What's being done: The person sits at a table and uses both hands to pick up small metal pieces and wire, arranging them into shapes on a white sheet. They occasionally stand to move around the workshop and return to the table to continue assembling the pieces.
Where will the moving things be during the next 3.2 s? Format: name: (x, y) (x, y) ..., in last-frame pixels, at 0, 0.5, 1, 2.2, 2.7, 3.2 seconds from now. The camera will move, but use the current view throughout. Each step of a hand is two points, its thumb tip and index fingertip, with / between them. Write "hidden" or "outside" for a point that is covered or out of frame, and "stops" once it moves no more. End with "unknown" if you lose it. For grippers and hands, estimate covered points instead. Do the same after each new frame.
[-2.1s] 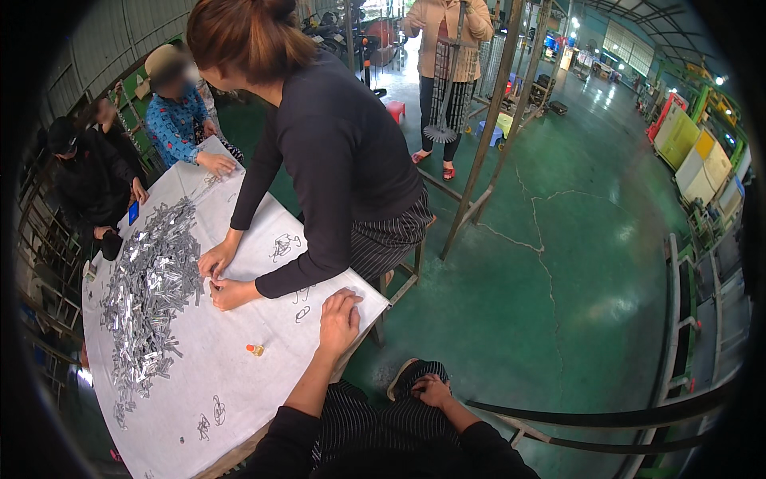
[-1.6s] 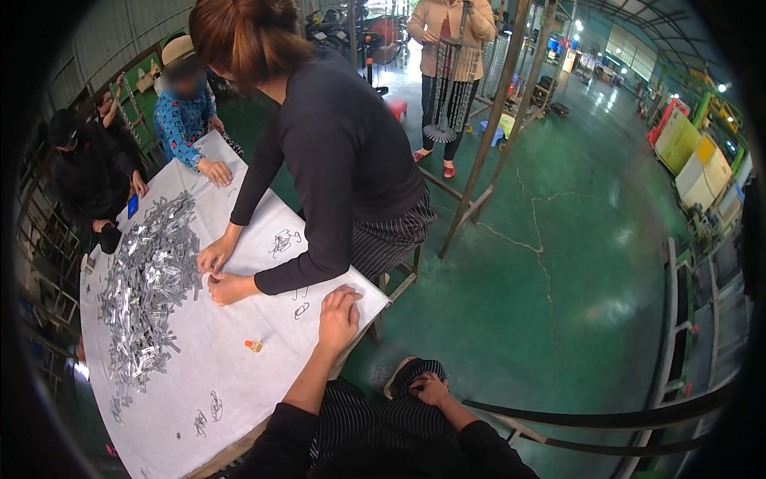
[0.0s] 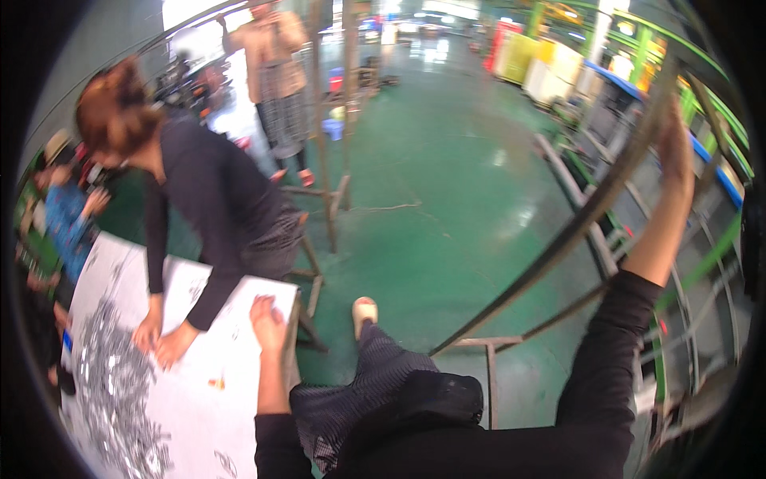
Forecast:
left hand: (274, 313)/(272, 300) (273, 317)/(271, 304) (266, 324)/(264, 314) (270, 317)/(270, 308) (225, 340)/(215, 329) (246, 339)/(239, 337)

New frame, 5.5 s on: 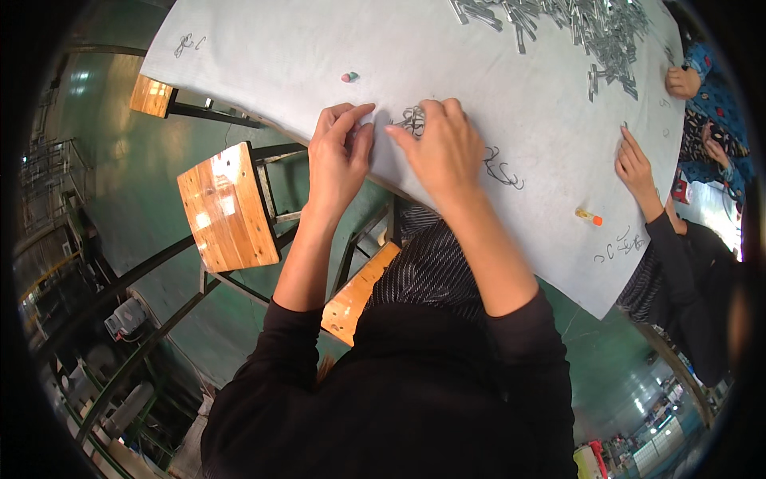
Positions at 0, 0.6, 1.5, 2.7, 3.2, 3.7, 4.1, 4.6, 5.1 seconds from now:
tangled bunch of wire hooks: (413, 120) (408, 124) (415, 115) (683, 193) (663, 188) hidden hidden hidden hidden
left hand: (366, 129)/(371, 108) (383, 131)/(393, 116) (357, 118)/(370, 109) (382, 99)/(382, 95) (658, 161)/(658, 153) (669, 144)/(668, 137) (379, 93)/(382, 85) (372, 133)/(379, 121) (395, 124)/(393, 113)
right hand: (403, 130)/(428, 117) (412, 142)/(418, 103) (418, 119)/(424, 110) (683, 178)/(680, 177) (667, 194)/(670, 190) (690, 239)/(691, 227) (459, 147)/(458, 139) (417, 115)/(425, 114) (435, 109)/(435, 113)

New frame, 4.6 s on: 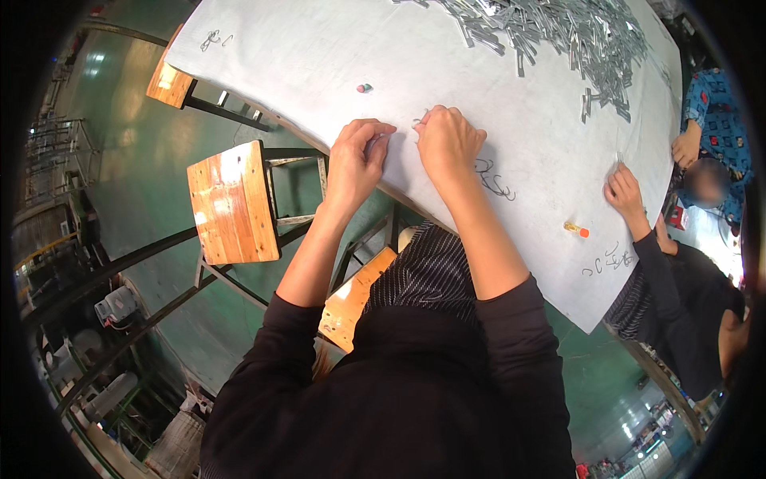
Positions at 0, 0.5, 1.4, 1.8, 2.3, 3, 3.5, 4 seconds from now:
single wire hook: hidden (437, 120) (550, 255) (575, 297) (596, 289) (579, 286) stops
left hand: (381, 140)/(388, 129) (402, 133)/(402, 123) (649, 181)/(646, 177) (655, 207)/(654, 202) (513, 125)/(519, 116) (439, 131)/(452, 121) (448, 133)/(457, 126) (447, 134)/(456, 127)
right hand: (423, 128)/(430, 127) (440, 122)/(439, 126) (599, 305)/(596, 303) (593, 307)/(593, 302) (602, 305)/(603, 302) (608, 286)/(609, 282) (612, 257)/(611, 260) (617, 259)/(616, 260)

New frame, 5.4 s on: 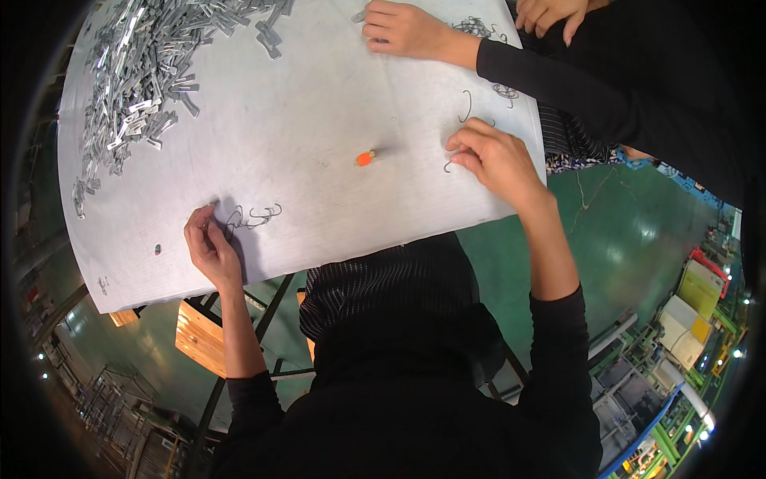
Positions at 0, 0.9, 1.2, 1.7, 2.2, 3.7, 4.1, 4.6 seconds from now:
small bottle with orange cap: (366, 158) (366, 158) (366, 158) (366, 158) (366, 158) (366, 158) (356, 152) (288, 143)
loose bunch of wire hooks: (251, 217) (251, 217) (250, 216) (290, 220) (301, 227) (312, 194) (426, 169) (426, 169)
small cluster of wire hooks: (505, 92) (505, 92) (505, 92) (505, 92) (505, 92) (505, 92) (505, 92) (466, 119)
left hand: (210, 224)/(211, 210) (208, 241)/(202, 229) (222, 247)/(213, 237) (238, 236)/(228, 234) (230, 220)/(230, 217) (273, 223)/(274, 208) (359, 169)/(351, 144) (293, 150)/(287, 137)
right hand: (460, 154)/(460, 148) (277, 215)/(276, 205) (274, 216)/(277, 210) (301, 223)/(303, 213) (310, 147)/(309, 142) (331, 201)/(333, 192) (489, 126)/(492, 117) (479, 123)/(473, 97)

